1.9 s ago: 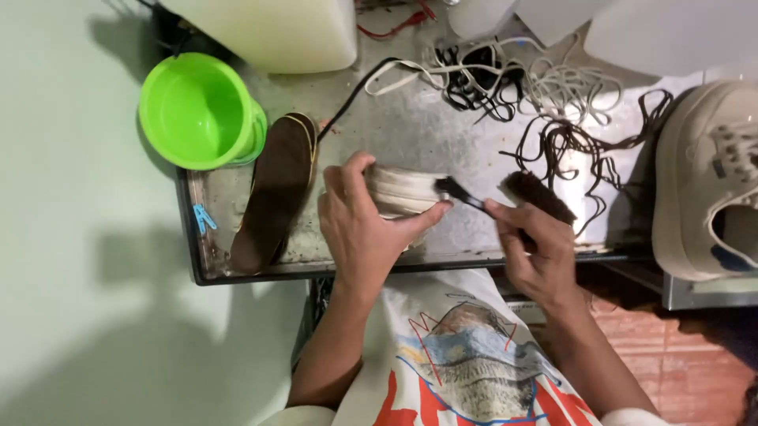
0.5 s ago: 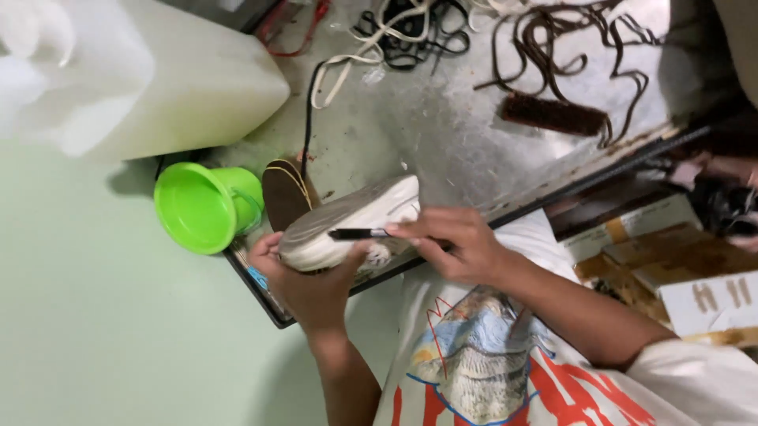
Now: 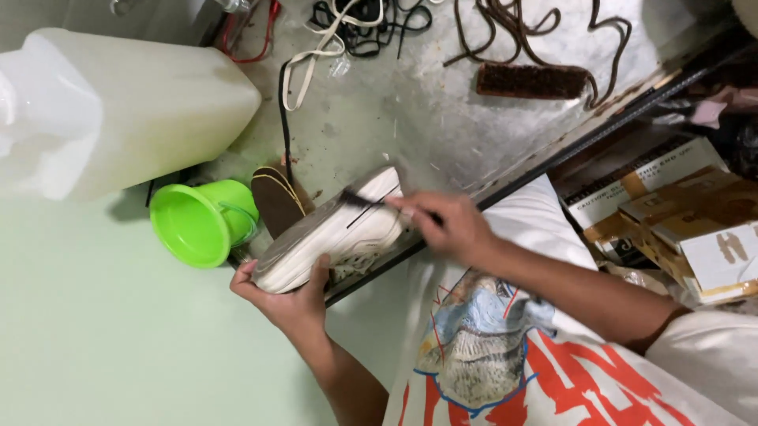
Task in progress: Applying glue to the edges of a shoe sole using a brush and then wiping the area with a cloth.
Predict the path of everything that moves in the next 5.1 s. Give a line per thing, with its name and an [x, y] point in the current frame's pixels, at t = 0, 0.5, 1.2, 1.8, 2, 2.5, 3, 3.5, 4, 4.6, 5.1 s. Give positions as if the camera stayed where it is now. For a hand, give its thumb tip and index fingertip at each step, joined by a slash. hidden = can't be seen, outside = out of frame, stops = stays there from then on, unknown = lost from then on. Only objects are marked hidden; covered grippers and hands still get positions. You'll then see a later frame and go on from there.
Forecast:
white sneaker with black side stripe: [335, 232] [339, 236] [338, 235] [333, 233] [327, 232] [320, 226] [321, 223] [321, 227] [323, 231] [321, 233] [316, 233]
small black toothbrush-style brush: [388, 206] [428, 179] [411, 184] [410, 187] [372, 214] [396, 218] [387, 205] [393, 202] [406, 180] [377, 203] [352, 210]
left hand: [327, 253]/[256, 265] [336, 257]/[262, 269] [327, 254]/[257, 265] [326, 245]/[251, 259] [323, 239]/[246, 254] [297, 240]/[235, 254] [285, 240]/[239, 247] [288, 246]/[241, 256] [292, 254]/[250, 261] [293, 249]/[246, 261] [297, 250]/[245, 265]
right hand: [408, 212]/[394, 204] [441, 183]/[424, 176] [425, 190]/[410, 181] [421, 190]/[406, 179] [386, 218]/[372, 209] [405, 218]/[389, 209] [394, 204]/[387, 201] [400, 203]/[394, 204] [406, 175]/[407, 175] [373, 198]/[373, 198] [353, 204]/[353, 210]

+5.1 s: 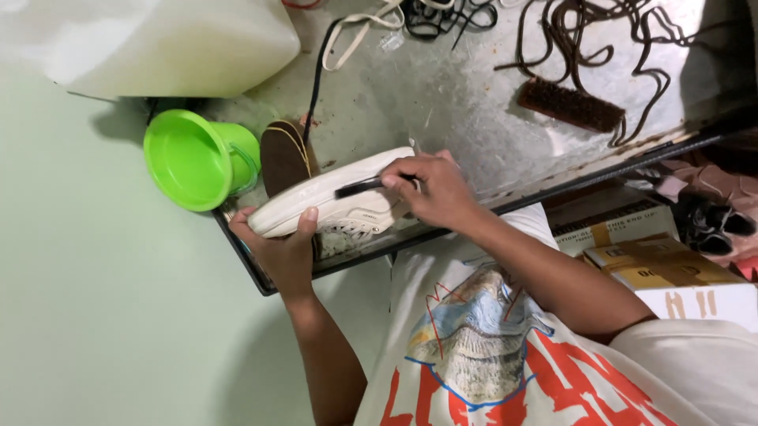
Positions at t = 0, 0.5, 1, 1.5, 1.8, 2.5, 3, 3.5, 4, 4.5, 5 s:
white sneaker with black side stripe: [336, 198] [334, 195] [337, 200] [346, 199] [361, 193] [365, 192] [359, 190] [362, 197] [359, 200] [342, 203] [338, 200]
small black toothbrush-style brush: [381, 182] [378, 182] [386, 180] [384, 194] [407, 190] [433, 163] [414, 180] [426, 168] [444, 156] [416, 170] [394, 179]
left hand: [316, 208]/[252, 212] [322, 206]/[252, 206] [321, 210]/[252, 206] [368, 209]/[280, 201] [397, 202]/[306, 189] [397, 205]/[300, 179] [395, 209]/[293, 179] [383, 209]/[293, 195] [371, 217]/[289, 202] [355, 213]/[272, 200] [337, 220]/[263, 204]
right hand: [383, 177]/[381, 183] [379, 176]/[376, 185] [387, 174]/[385, 181] [381, 190]/[391, 190] [401, 187]/[416, 190] [430, 156]/[441, 174] [409, 171]/[415, 188] [428, 162]/[427, 181] [443, 151]/[447, 174] [418, 161]/[423, 186] [402, 176]/[408, 197]

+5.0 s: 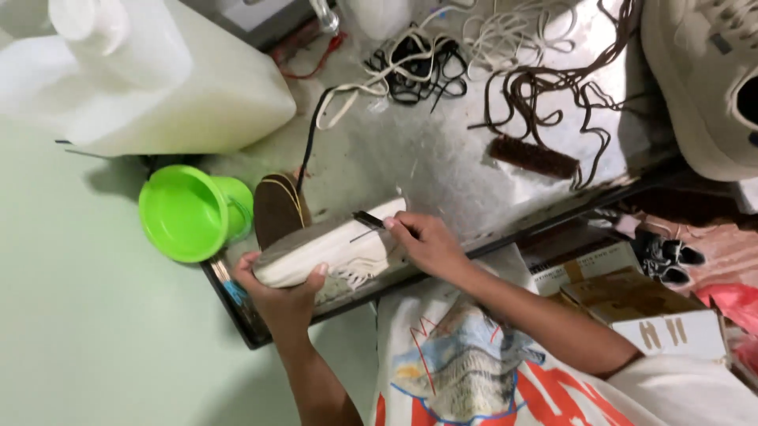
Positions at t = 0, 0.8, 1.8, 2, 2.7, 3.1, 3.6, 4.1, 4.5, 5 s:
white sneaker with black side stripe: [333, 246] [333, 249] [337, 247] [338, 248] [341, 258] [342, 257] [341, 258] [342, 256] [341, 258] [322, 270]
small black toothbrush-style brush: [384, 225] [383, 226] [401, 226] [374, 248] [410, 211] [436, 198] [420, 196] [424, 192] [411, 202] [377, 232]
left hand: [332, 265]/[260, 253] [332, 260]/[260, 252] [334, 260]/[261, 258] [334, 263]/[264, 260] [317, 284]/[266, 281] [322, 283]/[269, 280] [319, 282]/[269, 276] [321, 283]/[266, 277] [325, 285]/[260, 281] [339, 282]/[271, 278]
right hand: [391, 222]/[397, 241] [393, 226]/[395, 248] [404, 224]/[410, 242] [378, 246]/[385, 259] [416, 211]/[411, 225] [423, 185]/[439, 209] [403, 191]/[420, 209] [407, 188]/[427, 203] [391, 204]/[411, 217] [356, 220]/[378, 243]

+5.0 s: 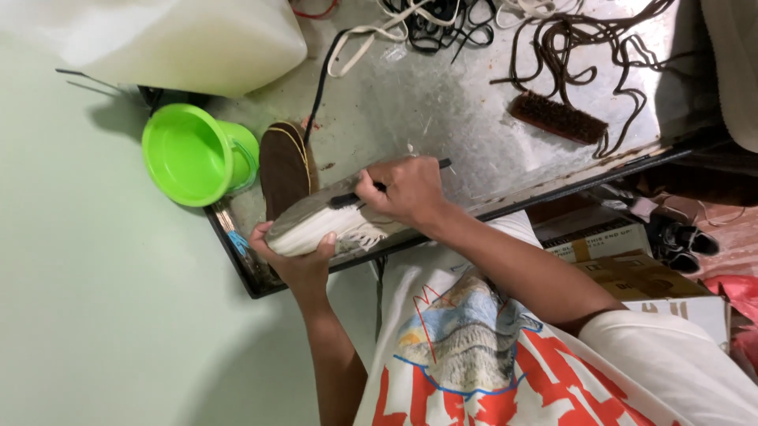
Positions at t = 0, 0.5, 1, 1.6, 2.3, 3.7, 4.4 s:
white sneaker with black side stripe: [328, 220] [340, 209] [365, 197] [386, 186] [391, 182] [377, 191] [366, 219]
small black toothbrush-style brush: [386, 185] [404, 169] [437, 149] [430, 146] [465, 133] [447, 147] [419, 181]
left hand: [344, 232]/[276, 225] [361, 222]/[282, 216] [389, 201]/[296, 193] [429, 183]/[333, 179] [424, 177]/[330, 169] [385, 197]/[299, 197] [354, 244]/[298, 257]
right hand: [365, 171]/[387, 196] [381, 164]/[406, 183] [425, 129]/[448, 160] [416, 123]/[447, 149] [462, 109]/[489, 142] [428, 135]/[441, 154] [400, 174]/[411, 191]

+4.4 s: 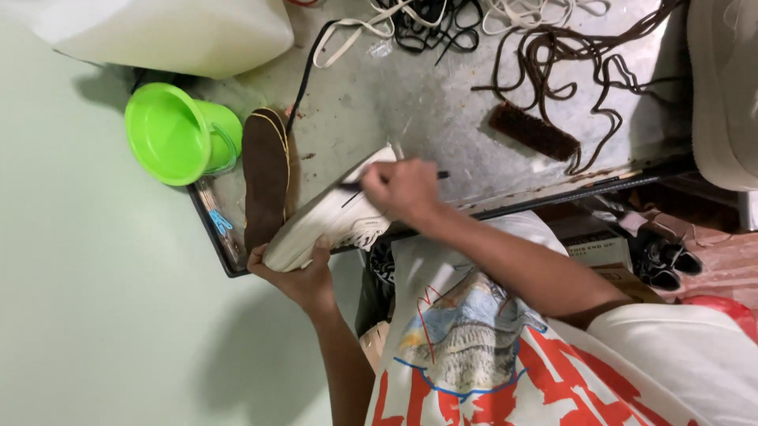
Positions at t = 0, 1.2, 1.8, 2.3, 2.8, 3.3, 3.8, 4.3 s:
white sneaker with black side stripe: [335, 213] [338, 217] [329, 202] [385, 191] [397, 187] [386, 189] [384, 192] [383, 200]
small black toothbrush-style brush: [391, 181] [406, 171] [493, 122] [534, 140] [540, 149] [491, 181] [483, 175] [493, 149]
left hand: [320, 237]/[265, 244] [337, 232]/[265, 243] [367, 223]/[289, 166] [429, 237]/[388, 179] [458, 239]/[447, 180] [437, 245]/[432, 184] [431, 247]/[422, 187] [423, 256]/[416, 211]
right hand: [371, 172]/[382, 189] [387, 158]/[399, 181] [490, 110]/[500, 139] [519, 131]/[524, 145] [522, 134]/[553, 150] [477, 167]/[507, 181] [456, 173]/[489, 190] [465, 133]/[504, 152]

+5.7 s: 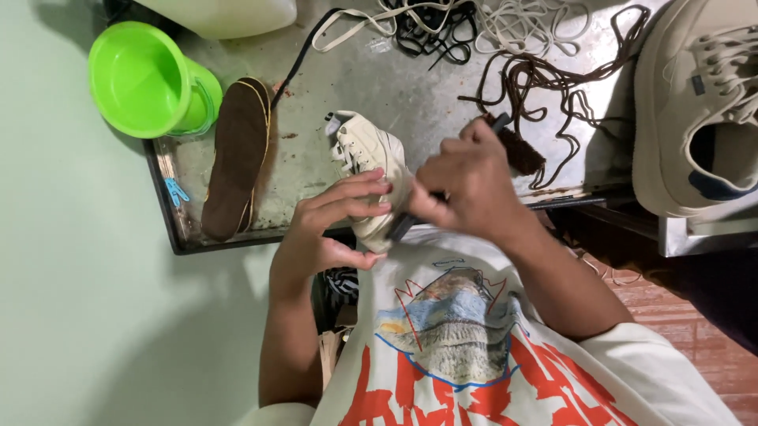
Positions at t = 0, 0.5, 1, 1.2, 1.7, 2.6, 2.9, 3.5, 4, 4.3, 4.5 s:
white sneaker with black side stripe: [372, 175] [371, 177] [373, 174] [369, 171] [375, 168] [366, 172] [366, 173] [361, 180] [353, 180] [353, 185] [356, 187]
small black toothbrush-style brush: [441, 183] [435, 172] [446, 153] [426, 174] [442, 157] [432, 189] [436, 186] [423, 186] [418, 195] [429, 184] [414, 210]
left hand: [388, 253]/[389, 212] [386, 257]/[384, 212] [381, 251]/[380, 205] [377, 250]/[370, 198] [382, 248]/[364, 195] [367, 255]/[364, 221] [365, 254]/[368, 225] [349, 259]/[357, 234] [352, 261]/[353, 232] [356, 268]/[356, 242] [360, 270]/[362, 250]
right hand: [409, 181]/[438, 196] [401, 171]/[434, 190] [415, 143]/[449, 168] [390, 170]/[425, 189] [411, 151]/[443, 173] [405, 184]/[420, 201] [415, 177]/[437, 202] [417, 165]/[434, 195] [400, 179]/[420, 208] [405, 178]/[426, 204] [392, 201]/[417, 227]

